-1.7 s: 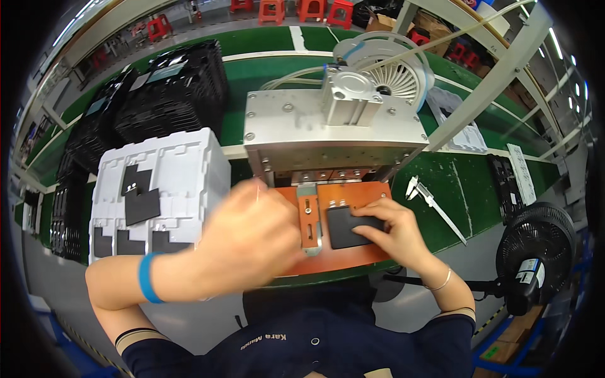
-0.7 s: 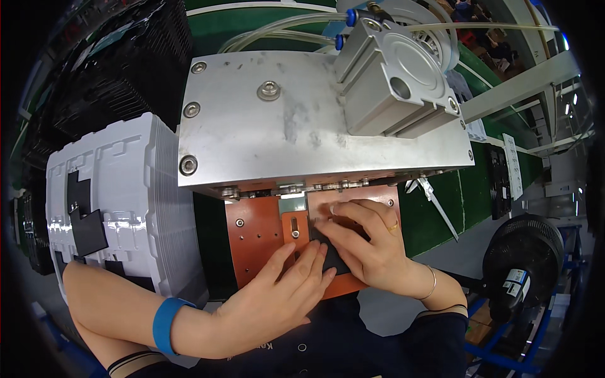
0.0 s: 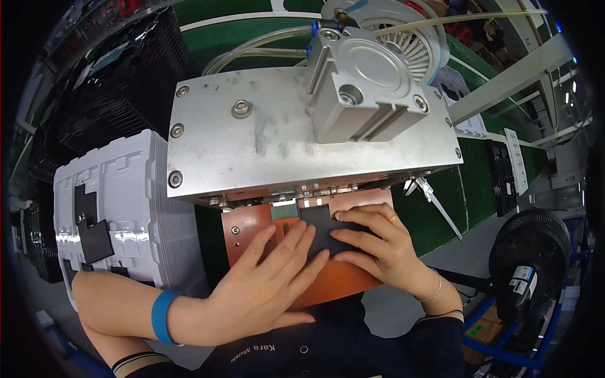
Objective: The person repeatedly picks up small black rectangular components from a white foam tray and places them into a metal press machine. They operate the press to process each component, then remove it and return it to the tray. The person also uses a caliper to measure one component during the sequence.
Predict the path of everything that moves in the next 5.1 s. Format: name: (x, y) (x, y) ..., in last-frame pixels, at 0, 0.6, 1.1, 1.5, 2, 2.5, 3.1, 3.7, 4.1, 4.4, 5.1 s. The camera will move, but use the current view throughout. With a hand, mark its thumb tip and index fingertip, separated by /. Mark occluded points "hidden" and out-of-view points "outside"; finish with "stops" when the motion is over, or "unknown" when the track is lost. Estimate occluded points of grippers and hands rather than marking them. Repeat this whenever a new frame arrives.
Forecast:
black L-shaped component: (329, 233) (331, 241) (337, 247) (333, 244) (343, 242) (261, 303) (76, 200) (64, 212) stops
black L-shaped component: (95, 241) (95, 241) (95, 241) (95, 241) (95, 241) (95, 241) (100, 234) (330, 241) (328, 258) stops
left hand: (310, 320)/(319, 256) (310, 313)/(315, 253) (307, 316)/(314, 258) (309, 313)/(313, 257) (310, 265)/(292, 249) (234, 307)/(229, 302) (68, 202)/(60, 190) (83, 253)/(56, 205) (288, 319)/(313, 272) (296, 329)/(315, 278) (293, 330)/(312, 280)
right hand: (340, 260)/(338, 235) (340, 259)/(339, 233) (340, 261)/(339, 232) (339, 258)/(344, 238) (350, 256)/(361, 233) (278, 264)/(269, 255) (116, 245)/(106, 227) (349, 247)/(344, 218) (334, 241)/(333, 227) (335, 248)/(321, 227) (333, 246)/(318, 225)

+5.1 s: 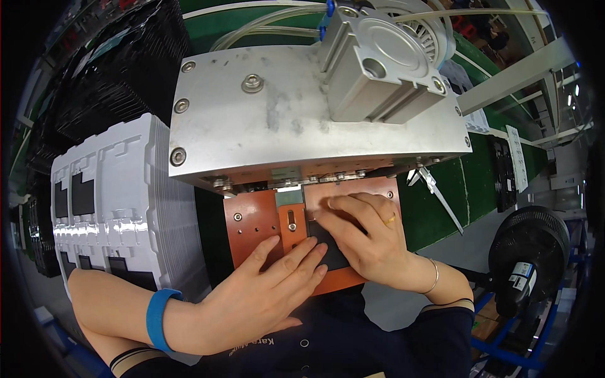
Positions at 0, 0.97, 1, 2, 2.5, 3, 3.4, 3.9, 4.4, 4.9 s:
black L-shaped component: (329, 248) (329, 218) (329, 217) (333, 219) (340, 234) (275, 254) (136, 257) (156, 309) (159, 307) (169, 315)
left hand: (296, 321)/(316, 270) (306, 310)/(316, 243) (306, 309)/(316, 242) (305, 305)/(318, 244) (323, 267)/(304, 235) (241, 266)/(248, 264) (104, 270)/(113, 259) (127, 327)/(130, 306) (135, 327)/(138, 309) (145, 334)/(147, 317)
right hand: (338, 235)/(324, 213) (343, 245)/(346, 220) (343, 244)/(346, 219) (343, 243)/(350, 223) (350, 248)/(381, 232) (405, 239)/(422, 222) (345, 296)/(346, 295) (291, 285)/(295, 270) (293, 282)/(294, 274) (297, 282)/(298, 283)

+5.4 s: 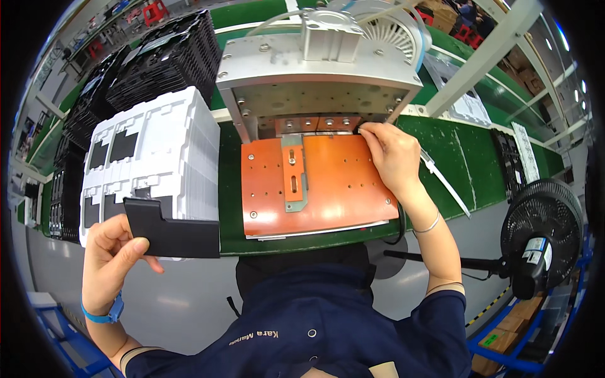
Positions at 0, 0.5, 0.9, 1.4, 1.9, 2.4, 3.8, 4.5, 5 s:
black L-shaped component: (172, 234) (130, 149) (157, 139) stops
black L-shaped component: (123, 146) (123, 146) (123, 146) (123, 146) (123, 146) (129, 142) (362, 153) (398, 165) (350, 175)
black L-shaped component: (113, 207) (113, 207) (113, 207) (113, 207) (122, 215) (131, 222) (131, 168) stops
left hand: (143, 239)/(148, 241) (116, 155)/(121, 166) (139, 143)/(130, 132) (93, 157)/(92, 150) (142, 200)/(131, 198) (139, 194)/(131, 198) (88, 210)/(78, 200) (77, 219)/(65, 228) (86, 227)/(79, 243)
right hand: (366, 132)/(367, 130) (364, 142)/(367, 140) (336, 210)/(327, 202) unknown

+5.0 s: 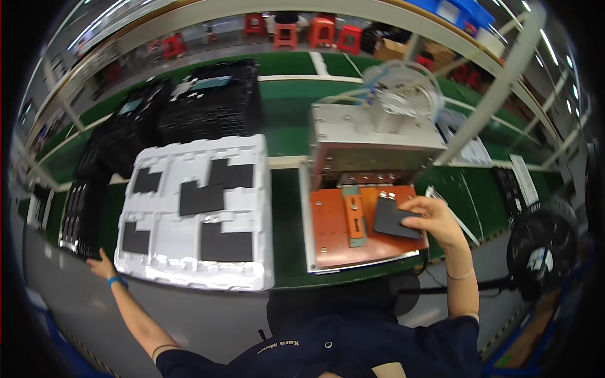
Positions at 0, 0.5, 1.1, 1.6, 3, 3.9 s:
black L-shaped component: (394, 218) (374, 224) (377, 225) (380, 227) (378, 214) (377, 208)
left hand: (97, 246)/(86, 259) (98, 195)/(93, 171) unknown
right hand: (403, 224)/(399, 208) (373, 219)/(372, 208) (377, 223)/(367, 207) (388, 255)/(388, 228) (386, 237)/(388, 218) (386, 234)/(389, 216)

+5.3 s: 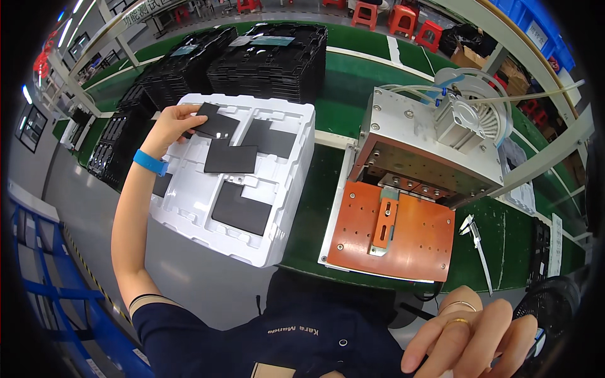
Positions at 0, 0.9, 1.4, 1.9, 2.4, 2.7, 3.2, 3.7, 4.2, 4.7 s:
black L-shaped component: (230, 158) (259, 167) (388, 220) (408, 236) (399, 238) (398, 239) (406, 244) (404, 224) (404, 233) (403, 242)
left hand: (204, 117)/(202, 115) (250, 194)/(274, 158) (226, 141)/(240, 103) (202, 160)/(200, 135) (351, 289)/(390, 252) (350, 297)/(386, 258) (352, 299)/(384, 257) (365, 283)/(390, 235) (364, 285)/(389, 240) (361, 287)/(386, 243)
right hand: outside (430, 256)/(427, 221) (400, 240)/(399, 214) (417, 242)/(419, 224) (404, 235)/(401, 217) (404, 234)/(403, 213) (408, 258)/(416, 233) (406, 248)/(414, 227) (406, 252)/(413, 231) (404, 254)/(413, 231)

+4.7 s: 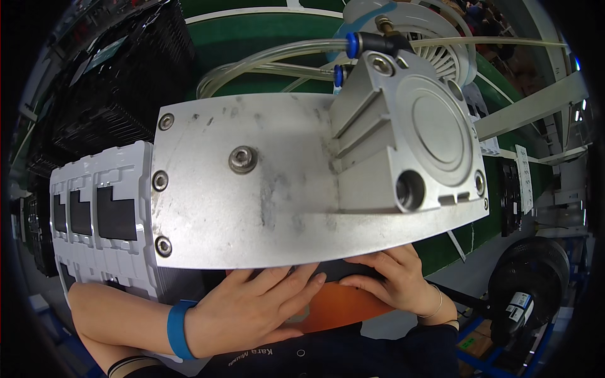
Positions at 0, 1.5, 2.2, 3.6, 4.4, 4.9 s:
black L-shaped component: (338, 270) (84, 290) (90, 285) stops
black L-shaped component: hidden (138, 300) (124, 306) (329, 281) (333, 283) (336, 276)
black L-shaped component: hidden hidden (83, 282) (103, 260) stops
left hand: (298, 337)/(314, 281) (78, 284)/(81, 276) (78, 253)/(78, 254) (293, 350)/(319, 304) unknown
right hand: (344, 282)/(348, 258) (165, 303)/(156, 276) (150, 311)/(146, 289) (339, 261)/(324, 245) (347, 263)/(338, 250) (349, 293)/(352, 269)

